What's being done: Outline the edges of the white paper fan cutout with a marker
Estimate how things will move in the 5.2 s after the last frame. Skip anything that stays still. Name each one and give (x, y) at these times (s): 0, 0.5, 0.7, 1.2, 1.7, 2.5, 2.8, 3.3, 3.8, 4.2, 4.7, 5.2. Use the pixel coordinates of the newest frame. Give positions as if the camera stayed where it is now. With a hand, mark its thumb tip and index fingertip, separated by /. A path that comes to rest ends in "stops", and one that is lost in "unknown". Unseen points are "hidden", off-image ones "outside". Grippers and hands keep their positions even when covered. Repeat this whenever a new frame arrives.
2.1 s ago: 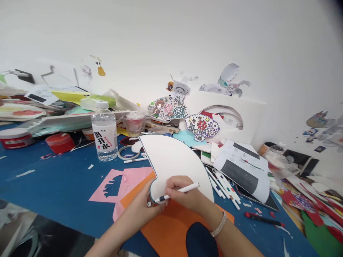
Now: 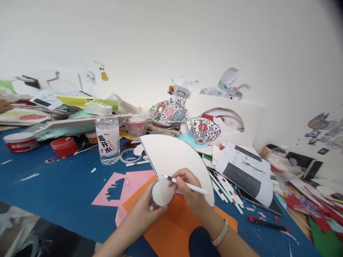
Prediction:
white paper fan cutout: (174, 163) (163, 159) (163, 160) stops
white marker pen: (186, 185) (191, 183) (189, 184) (187, 188) (182, 195) (181, 195) (182, 195) (179, 197) (179, 196) (183, 194) stops
left hand: (166, 203)/(165, 183) (164, 195)/(158, 178) (165, 195)/(158, 178) (165, 196)/(159, 179) (167, 196)/(160, 179) (165, 198)/(162, 181) (165, 198)/(162, 182) (166, 198)/(162, 182) (165, 199)/(161, 182) (166, 198)/(161, 182) (166, 198)/(161, 181) (168, 196)/(159, 177)
right hand: (176, 178)/(173, 180) (178, 177)/(184, 188) (178, 177)/(184, 188) (175, 183)/(182, 193) (167, 191)/(174, 203) (167, 191)/(173, 203) (168, 191)/(174, 203) (166, 192)/(172, 204) (166, 193)/(171, 203) (169, 191)/(176, 201) stops

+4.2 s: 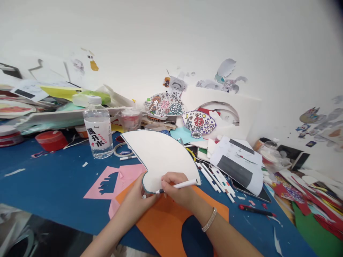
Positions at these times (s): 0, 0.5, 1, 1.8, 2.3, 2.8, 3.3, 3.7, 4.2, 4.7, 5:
white paper fan cutout: (159, 156) (159, 155) (159, 155) (159, 156) (159, 156) (158, 155) (158, 155) (158, 155) (158, 156) (161, 157) (171, 167)
white marker pen: (177, 186) (177, 187) (177, 187) (177, 187) (180, 182) (178, 185) (180, 183) (180, 182) (182, 178) (212, 156) (217, 156)
left hand: (160, 190)/(155, 175) (160, 190)/(155, 174) (161, 188)/(153, 170) (160, 188)/(153, 172) (161, 188)/(153, 172) (160, 189)/(153, 173) (160, 189)/(153, 172) (160, 189)/(152, 172) (159, 189)/(152, 172) (160, 186)/(153, 172) (148, 195)/(156, 187)
right hand: (162, 184)/(169, 193) (163, 184)/(170, 192) (164, 184)/(171, 192) (164, 184)/(172, 191) (168, 181)/(173, 188) (167, 181)/(173, 190) (168, 180)/(174, 188) (169, 179)/(174, 186) (172, 173)/(177, 183) (206, 147)/(201, 149) (213, 147)/(208, 148)

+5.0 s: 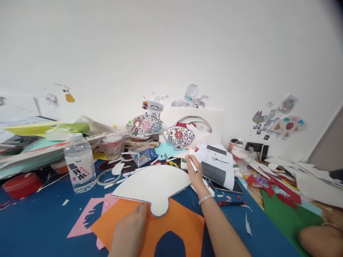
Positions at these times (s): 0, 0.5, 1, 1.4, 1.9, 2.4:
white marker pen: (193, 166) (177, 205) (156, 215) (156, 214) (154, 204) hidden
small white marker cap: (136, 218) (141, 220) (142, 227) (144, 229) hidden hidden
left hand: (137, 218)/(145, 208) (143, 218)/(144, 199) (148, 225)/(146, 196) (148, 225)/(146, 196) (143, 210)/(149, 188) (153, 198)/(158, 193)
right hand: (188, 158)/(185, 160) (164, 198)/(166, 209) (145, 214)/(151, 225) (148, 210)/(153, 221) (143, 213)/(142, 227) (138, 217)/(135, 211)

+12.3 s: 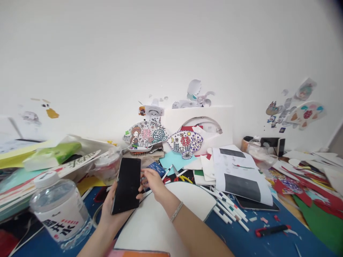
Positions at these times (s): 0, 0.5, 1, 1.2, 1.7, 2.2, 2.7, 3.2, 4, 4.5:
black smartphone: (128, 185) (128, 186) (128, 187) (130, 185) (131, 187) (134, 189) stops
left hand: (125, 182)/(135, 174) (123, 183)/(131, 179) (123, 184)/(132, 180) (123, 183)/(132, 177) (126, 185)/(135, 179) (131, 185)/(138, 183) (131, 184)/(136, 184) (131, 183)/(136, 182) stops
right hand: (143, 172)/(138, 173) (139, 177)/(135, 175) (137, 182)/(132, 176) (139, 177)/(136, 171) (134, 189)/(137, 179) (139, 186)/(138, 181) (142, 184)/(139, 181) (144, 184)/(139, 181) (142, 184)/(139, 180) (142, 181)/(140, 179)

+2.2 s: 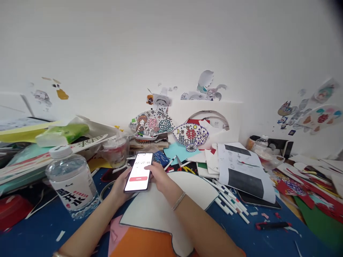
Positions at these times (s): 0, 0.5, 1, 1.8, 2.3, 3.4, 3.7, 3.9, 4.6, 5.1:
right hand: (144, 169)/(144, 165) (147, 168)/(145, 165) (149, 168)/(144, 165) (147, 168)/(144, 164) (147, 165)/(145, 163) (148, 166)/(145, 163) (148, 166)/(145, 163) (149, 164)/(147, 165) (142, 177)/(144, 159) (152, 162)/(152, 162)

